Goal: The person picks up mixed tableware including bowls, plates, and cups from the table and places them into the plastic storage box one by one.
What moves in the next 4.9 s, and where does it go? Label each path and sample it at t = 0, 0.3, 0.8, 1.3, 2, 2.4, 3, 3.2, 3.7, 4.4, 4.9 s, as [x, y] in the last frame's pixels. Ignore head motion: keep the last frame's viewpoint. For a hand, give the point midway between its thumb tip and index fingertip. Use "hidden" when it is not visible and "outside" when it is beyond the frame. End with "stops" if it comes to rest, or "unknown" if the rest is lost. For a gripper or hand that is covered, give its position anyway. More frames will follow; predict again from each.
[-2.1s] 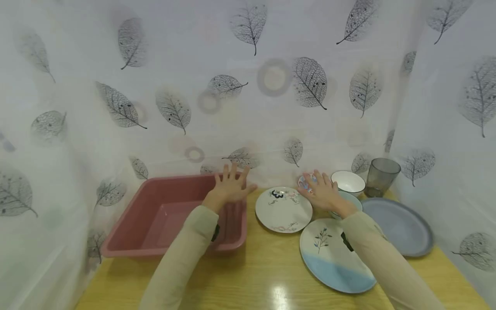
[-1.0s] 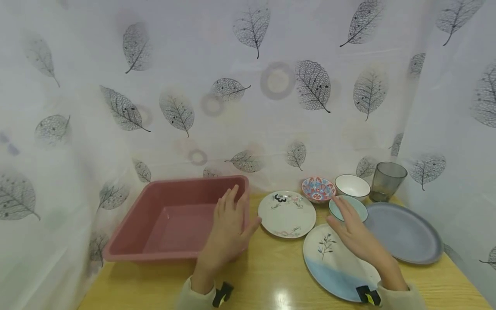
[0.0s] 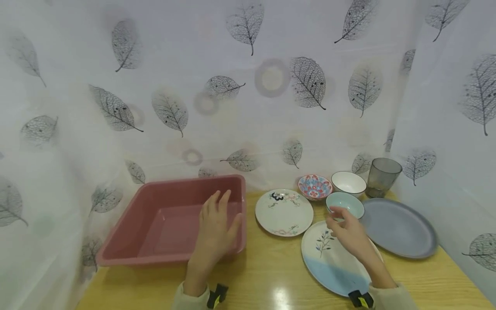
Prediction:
left hand: [235, 203] [236, 205] [237, 208] [241, 211] unknown
right hand: [328, 213] [324, 212] [316, 210] [309, 216] [309, 220] [310, 222] [307, 223] [306, 222] [301, 214] [299, 212] [308, 213]

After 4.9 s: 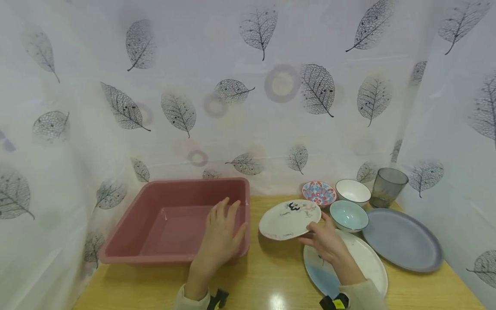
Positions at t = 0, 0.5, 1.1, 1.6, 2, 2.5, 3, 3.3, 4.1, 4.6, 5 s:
small white floral plate: [290, 220] [305, 211] [320, 203] [319, 201] [314, 203] [311, 206] [305, 211] [304, 210] [296, 209] [282, 205] [269, 201]
left hand: [242, 214] [242, 210] [247, 206] [263, 207] [273, 205] [275, 206] [276, 210] [274, 211] [265, 206] [252, 202] [240, 199]
right hand: [312, 219] [331, 213] [346, 207] [347, 205] [345, 204] [342, 206] [339, 206] [338, 206] [328, 207] [314, 203] [301, 198]

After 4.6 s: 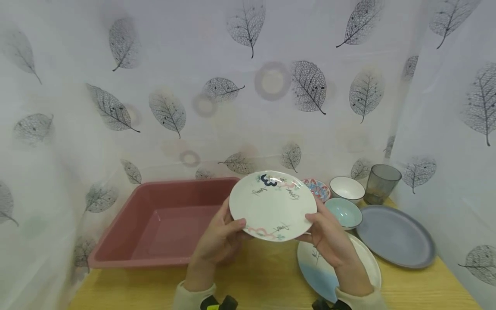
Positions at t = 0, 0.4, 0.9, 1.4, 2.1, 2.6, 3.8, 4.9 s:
small white floral plate: [273, 206] [261, 201] [246, 197] [228, 192] [211, 190] [208, 191] [196, 196] [184, 202]
pink plastic storage box: [171, 224] [171, 224] [171, 224] [171, 224] [171, 224] [174, 223] [183, 224] [182, 224]
left hand: [243, 204] [230, 201] [217, 199] [201, 197] [187, 196] [185, 197] [177, 204] [165, 210]
right hand: [305, 203] [292, 199] [277, 194] [258, 209] [238, 227] [236, 229] [249, 231] [249, 231]

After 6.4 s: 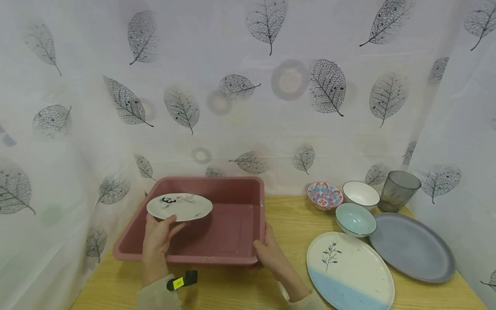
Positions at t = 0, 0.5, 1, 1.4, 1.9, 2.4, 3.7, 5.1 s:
small white floral plate: [180, 208] [180, 208] [179, 209] [181, 211] [181, 211] [181, 214] [187, 222] [189, 224]
left hand: [166, 211] [166, 211] [166, 210] [167, 210] [169, 213] [160, 222] [166, 238] [168, 231]

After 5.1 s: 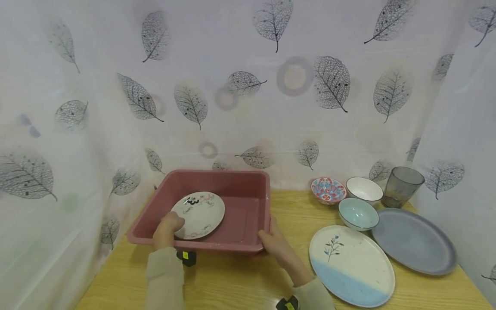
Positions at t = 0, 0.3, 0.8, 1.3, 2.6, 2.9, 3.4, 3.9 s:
left hand: [177, 222] [174, 220] [166, 208] [167, 198] [186, 195] [187, 195] [188, 195] [192, 194]
right hand: [261, 223] [261, 223] [262, 221] [263, 221] [276, 215] [286, 217] [317, 226] [364, 239]

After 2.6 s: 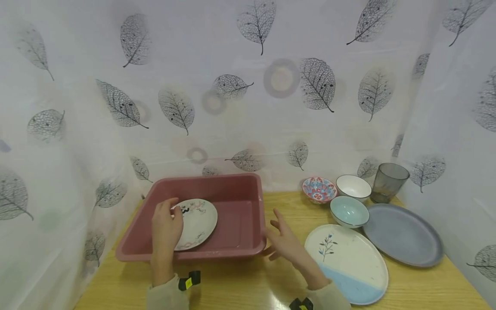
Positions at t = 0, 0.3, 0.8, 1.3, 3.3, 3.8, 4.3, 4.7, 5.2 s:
left hand: [175, 203] [176, 203] [177, 203] [181, 202] [186, 203] stops
right hand: [269, 218] [279, 219] [310, 227] [356, 237] [382, 266] unknown

